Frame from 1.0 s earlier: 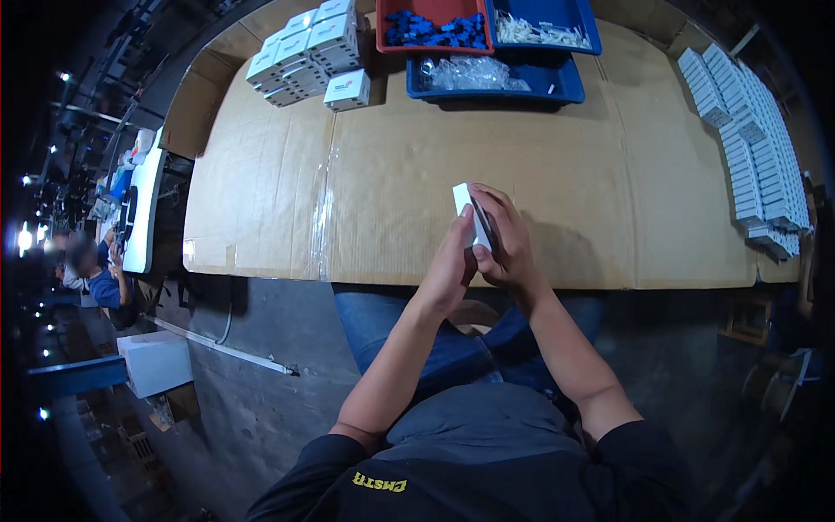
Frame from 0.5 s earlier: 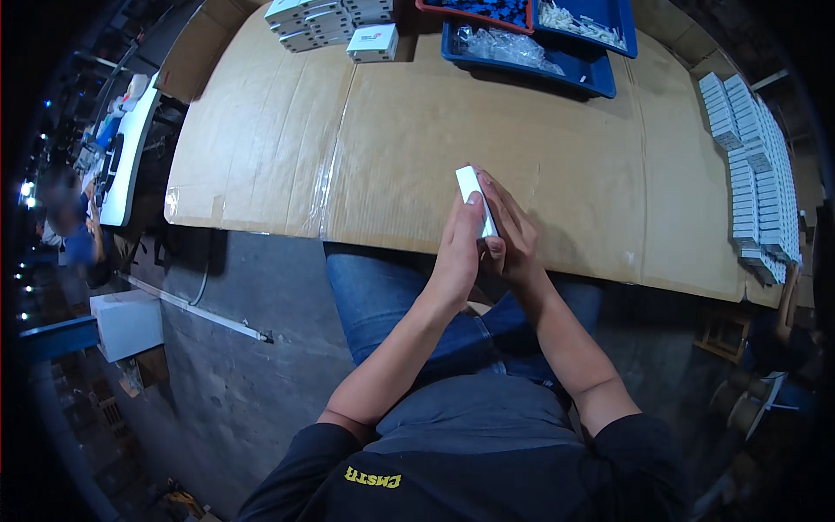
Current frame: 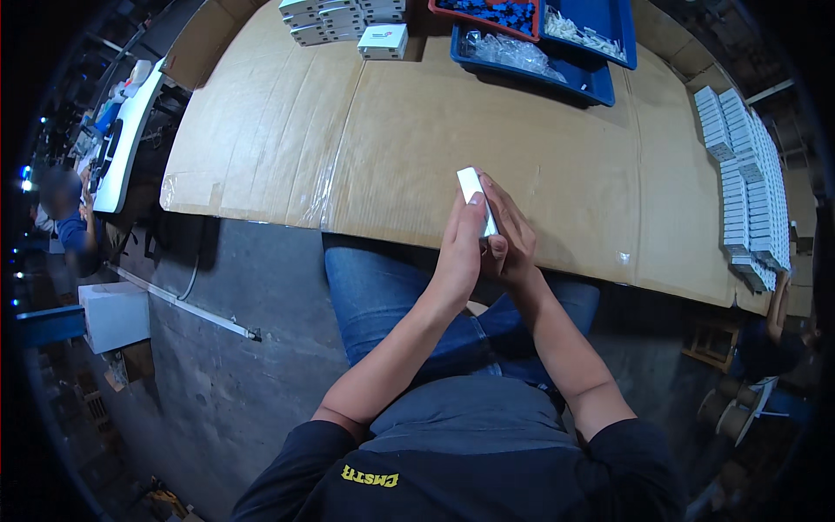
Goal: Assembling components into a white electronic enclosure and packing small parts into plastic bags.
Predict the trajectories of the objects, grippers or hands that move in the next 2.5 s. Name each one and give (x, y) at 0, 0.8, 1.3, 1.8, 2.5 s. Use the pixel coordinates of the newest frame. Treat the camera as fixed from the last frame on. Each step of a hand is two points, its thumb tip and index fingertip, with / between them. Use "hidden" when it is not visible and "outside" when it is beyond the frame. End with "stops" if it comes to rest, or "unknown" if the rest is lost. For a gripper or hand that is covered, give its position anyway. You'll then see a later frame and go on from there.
small white electronic enclosure: (478, 202) (479, 206) (468, 204) (470, 204) (471, 222)
left hand: (472, 190)/(490, 203) (472, 195)/(487, 194) (465, 195)/(456, 162) (465, 208)/(459, 169) (495, 254)/(462, 178)
right hand: (495, 233)/(484, 176) (506, 238)/(484, 182) (471, 239)/(479, 193) (482, 238)/(480, 197) (479, 222)/(472, 198)

